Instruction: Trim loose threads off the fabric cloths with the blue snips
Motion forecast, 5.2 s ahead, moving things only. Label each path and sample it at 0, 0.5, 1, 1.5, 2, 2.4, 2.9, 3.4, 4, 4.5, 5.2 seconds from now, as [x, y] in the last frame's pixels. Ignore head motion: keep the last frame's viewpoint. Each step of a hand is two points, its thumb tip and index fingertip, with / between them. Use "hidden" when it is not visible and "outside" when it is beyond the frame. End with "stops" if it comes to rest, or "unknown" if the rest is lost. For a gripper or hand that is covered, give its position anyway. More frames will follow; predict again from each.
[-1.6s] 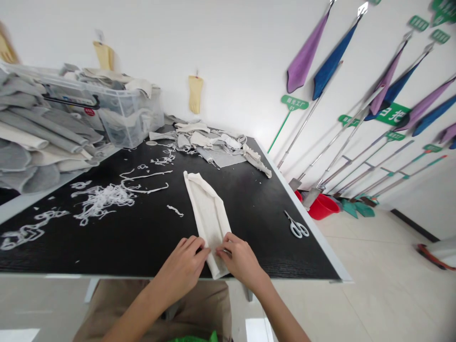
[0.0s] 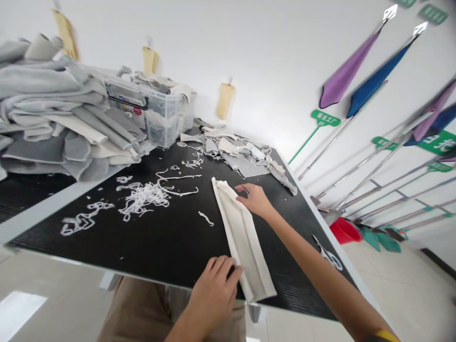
blue thread snips: hidden [249, 196] hidden hidden hidden hidden hidden hidden [266, 227] [263, 225] [258, 231]
cream white cloth: [242, 237] [240, 234] [237, 236] [235, 239] [232, 238] [233, 238] [233, 239] [239, 235] [236, 238] [237, 239] [244, 246]
short white thread scrap: [206, 219] [206, 219] [206, 219] [206, 219] [206, 219] [194, 215] hidden hidden hidden hidden hidden
left hand: [233, 283]/[243, 271] [245, 254]/[241, 257] [234, 247]/[239, 242] [223, 259]/[230, 252] [214, 235]/[221, 232] [192, 214]/[190, 218] [215, 219]/[222, 212] [229, 242]/[234, 233] [213, 241]/[218, 234] [221, 242]/[225, 235] [223, 294]/[247, 266]
right hand: [238, 197]/[235, 189] [242, 198]/[243, 201] [253, 202]/[251, 194] [255, 205]/[251, 202] [260, 205]/[258, 201] [262, 207]/[257, 202] [263, 207]/[259, 202] [250, 218]/[256, 210] [262, 231]/[258, 225] [257, 229]/[257, 219] [250, 236]/[247, 225]

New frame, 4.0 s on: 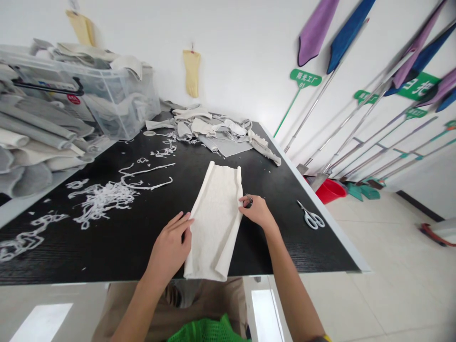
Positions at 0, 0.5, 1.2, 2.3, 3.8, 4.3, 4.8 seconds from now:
blue thread snips: [247, 202] [244, 201] [237, 209] [247, 189] [252, 198] stops
cream white cloth: [216, 220] [216, 221] [224, 226] [227, 184] hidden hidden hidden
left hand: [189, 229]/[195, 221] [196, 228]/[202, 219] [208, 275]/[227, 245] [225, 182]/[213, 176] unknown
right hand: [243, 208]/[240, 202] [238, 206]/[238, 197] [229, 216]/[226, 205] [240, 187]/[243, 190] [252, 193]/[246, 186] stops

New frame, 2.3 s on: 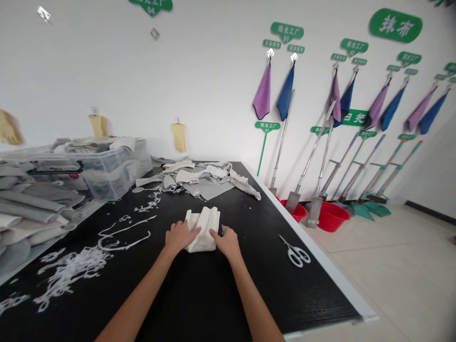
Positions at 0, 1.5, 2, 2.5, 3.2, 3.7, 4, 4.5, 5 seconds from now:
blue thread snips: [222, 231] [223, 241] [225, 242] [222, 240] [222, 248] [223, 247] [224, 247] [225, 244] [230, 241]
beige-grey cloth: hidden [181, 166] [181, 166] [181, 166] [181, 166] [187, 170] [189, 168] [182, 145] [178, 168]
right hand: [213, 231]/[219, 233] [222, 236]/[217, 229] [222, 235]/[218, 230] [222, 236]/[218, 230] [222, 243]/[216, 232] [223, 241]/[218, 232] [223, 242]/[219, 232] [225, 239]/[219, 231] [229, 233]/[224, 229]

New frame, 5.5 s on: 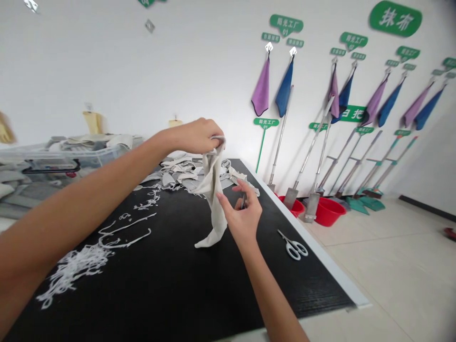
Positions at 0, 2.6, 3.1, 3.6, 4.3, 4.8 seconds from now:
blue thread snips: [244, 202] [289, 171] [412, 172] [273, 307] [244, 226] [222, 245]
beige-grey cloth: [213, 195] [197, 192] [189, 156] [189, 295] [206, 244] [208, 245]
left hand: [215, 144]/[220, 152] [143, 119]/[140, 118] unknown
right hand: [222, 193]/[236, 180] [273, 166]/[271, 167] [320, 161]/[314, 160] [250, 314]/[250, 316] [235, 229]/[240, 231] [210, 250]/[215, 246]

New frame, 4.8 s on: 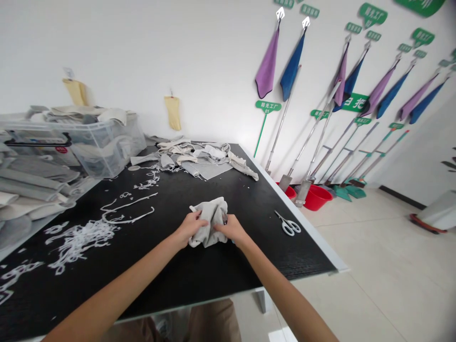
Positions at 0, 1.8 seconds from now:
left hand: [207, 221]/[209, 209] [116, 157]/[117, 153]
right hand: [215, 226]/[218, 223] [210, 213]/[207, 216]

